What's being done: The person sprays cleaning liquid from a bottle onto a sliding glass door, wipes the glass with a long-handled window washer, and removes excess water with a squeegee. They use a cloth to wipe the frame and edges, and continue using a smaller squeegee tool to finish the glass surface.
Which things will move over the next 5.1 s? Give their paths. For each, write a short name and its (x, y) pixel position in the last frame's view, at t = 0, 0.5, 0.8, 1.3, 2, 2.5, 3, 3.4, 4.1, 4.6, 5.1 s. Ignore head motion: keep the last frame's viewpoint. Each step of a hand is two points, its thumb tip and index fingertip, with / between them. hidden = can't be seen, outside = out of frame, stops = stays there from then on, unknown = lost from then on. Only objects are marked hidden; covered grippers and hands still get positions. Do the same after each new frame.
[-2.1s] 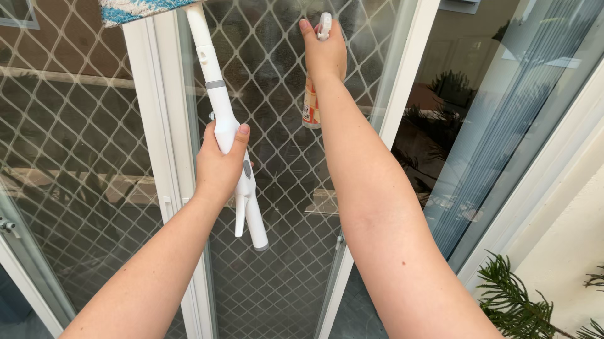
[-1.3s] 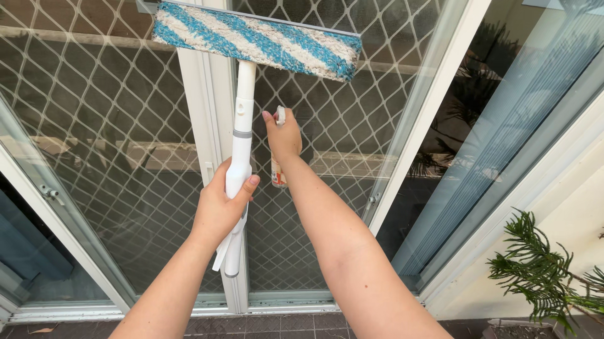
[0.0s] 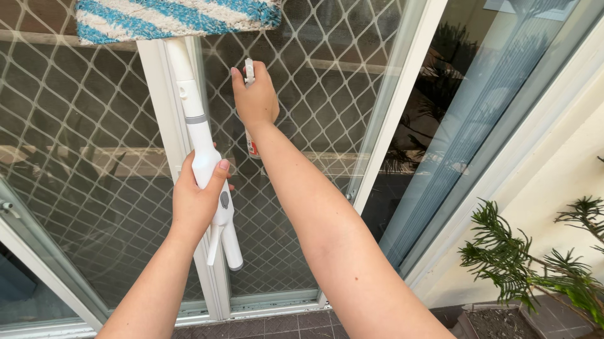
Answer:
white long-handled window washer with striped pad: (195, 120) (214, 125) (243, 115) (273, 130) (279, 143) (253, 155) (242, 165) (238, 170) (206, 190) (47, 273) outside
spray bottle with orange label: (250, 115) (304, 115) (334, 115) (378, 143) (304, 174) (280, 195) (318, 195) (352, 193) (273, 205) (107, 286) outside
left hand: (225, 162)/(213, 146) (237, 169)/(221, 155) (265, 160)/(253, 145) (288, 172)/(274, 156) (296, 180)/(276, 165) (274, 191)/(254, 178) (264, 199)/(246, 188) (261, 206)/(242, 193) (229, 225)/(213, 211) (95, 297)/(60, 295) outside
right hand: (233, 68)/(246, 69) (296, 75)/(302, 85) (326, 70)/(335, 89) (368, 98)/(377, 111) (291, 142)/(295, 152) (259, 168)/(268, 171) (311, 168)/(316, 176) (357, 159)/(361, 168) (268, 171)/(273, 179) (84, 252)/(96, 249) outside

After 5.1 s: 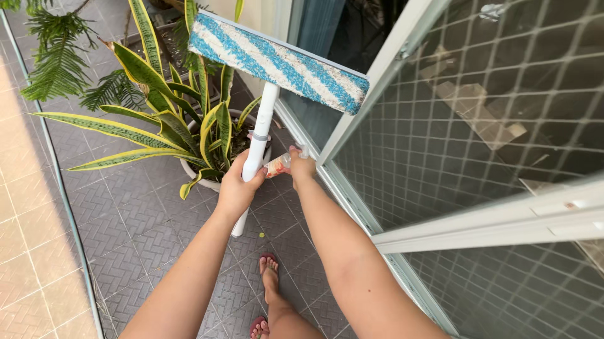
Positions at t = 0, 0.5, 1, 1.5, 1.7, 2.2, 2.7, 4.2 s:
white long-handled window washer with striped pad: (260, 137) (246, 125) (255, 125) (282, 122) (339, 138) (517, 273) outside hidden
spray bottle with orange label: (282, 164) (237, 150) (234, 161) (222, 167) (222, 167) hidden hidden hidden
left hand: (265, 171)/(254, 151) (255, 146)/(245, 134) (260, 146)/(249, 134) (289, 150)/(278, 137) (341, 169)/(333, 151) (495, 309)/(499, 302) outside unknown
right hand: (292, 147)/(291, 150) (252, 152)/(256, 153) (246, 160)/(241, 154) (291, 167)/(279, 162) (330, 191)/(319, 184) (442, 329)/(441, 319) outside unknown

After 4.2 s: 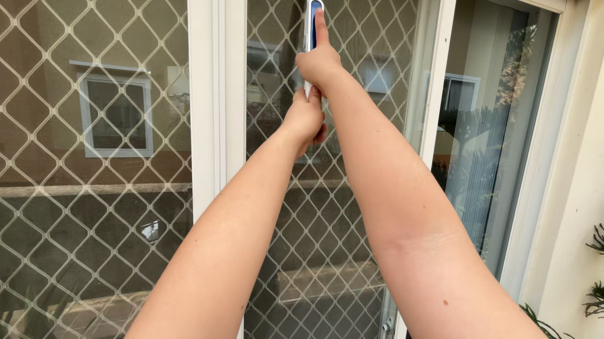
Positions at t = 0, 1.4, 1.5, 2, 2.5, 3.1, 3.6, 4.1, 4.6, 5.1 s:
white long-handled window washer with striped pad: (314, 9) (375, 34) (378, 33) (377, 73) (414, 20) (392, 133) (389, 134) (393, 58) (376, 171) (371, 134)
left hand: (315, 85)/(320, 97) (390, 92)/(394, 113) (396, 85)/(394, 106) (380, 180)/(371, 191) (441, 70)/(438, 87) (388, 208)/(377, 203) (394, 149)/(390, 128) (386, 73)/(386, 55) (385, 178)/(381, 160) (374, 148)/(371, 130)
right hand: (308, 60)/(324, 9) (372, 57)/(375, 27) (372, 49)/(373, 46) (367, 143)/(381, 93) (402, 43)/(410, 15) (390, 199)/(406, 152) (392, 203)/(397, 181) (404, 150)/(383, 146) (390, 251)/(373, 241) (383, 217)/(366, 238)

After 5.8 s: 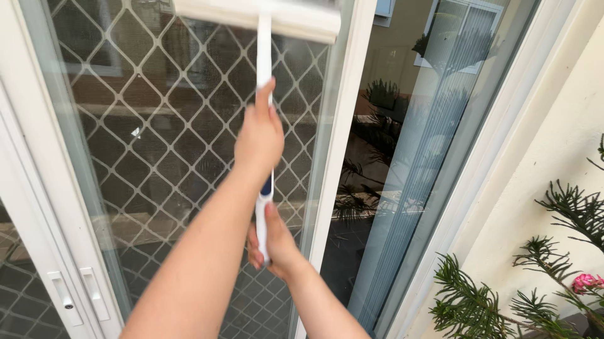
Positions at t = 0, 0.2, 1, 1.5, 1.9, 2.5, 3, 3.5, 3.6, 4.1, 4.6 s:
white long-handled window washer with striped pad: (264, 89) (256, 195) (186, 217) (162, 68) (198, 189) outside outside outside outside (268, 231) (293, 196)
left hand: (272, 110)/(269, 82) (264, 207)/(260, 184) (193, 228)/(188, 203) (175, 87)/(170, 61) (204, 207)/(200, 180) (154, 80)/(135, 37) (162, 90)/(136, 60) (209, 52)/outside (214, 27)/outside (278, 276)/(272, 233) (303, 239)/(301, 203)
right hand: (275, 206)/(253, 222) (263, 285)/(245, 283) (203, 312)/(197, 299) (186, 198)/(162, 236) (207, 291)/(193, 301) outside/(170, 17) (189, 139)/(174, 155) (197, 115)/(166, 150) (203, 82)/(173, 125) (279, 305)/(264, 319) (301, 276)/(280, 285)

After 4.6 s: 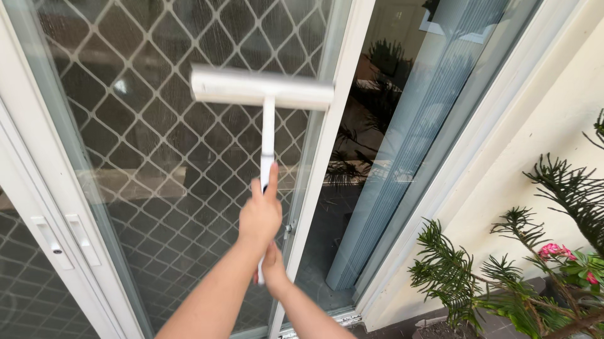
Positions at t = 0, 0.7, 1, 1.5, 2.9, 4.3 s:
white long-handled window washer with striped pad: (267, 157) (274, 119) (267, 212) (245, 163) (136, 117) (198, 270)
left hand: (275, 203)/(272, 165) (283, 168)/(282, 128) (281, 247)/(274, 214) (258, 203)/(253, 171) (149, 172)/(137, 127) (205, 307)/(200, 275)
right hand: (273, 239)/(253, 246) (282, 211)/(262, 223) (279, 278)/(263, 277) (259, 239)/(242, 241) (146, 202)/(136, 220) (200, 323)/(188, 335)

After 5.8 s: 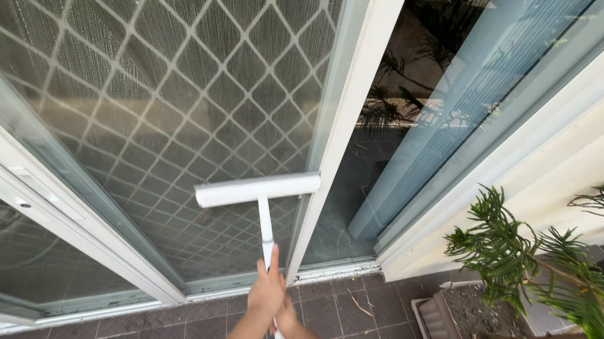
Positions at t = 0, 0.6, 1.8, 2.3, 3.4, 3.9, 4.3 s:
white long-handled window washer with striped pad: (268, 242) (258, 154) (226, 204) (189, 209) (142, 217) (292, 196) (323, 214)
left hand: (282, 276)/(273, 245) (270, 195)/(263, 161) (276, 212)/(231, 195) (244, 211)/(193, 202) (200, 217)/(147, 208) (337, 205)/(294, 187) (368, 228)/(327, 205)
right hand: (272, 289)/(275, 272) (251, 217)/(262, 193) (279, 229)/(306, 221) (248, 226)/(275, 214) (203, 234)/(234, 219) (344, 219)/(362, 207) (371, 242)/(392, 234)

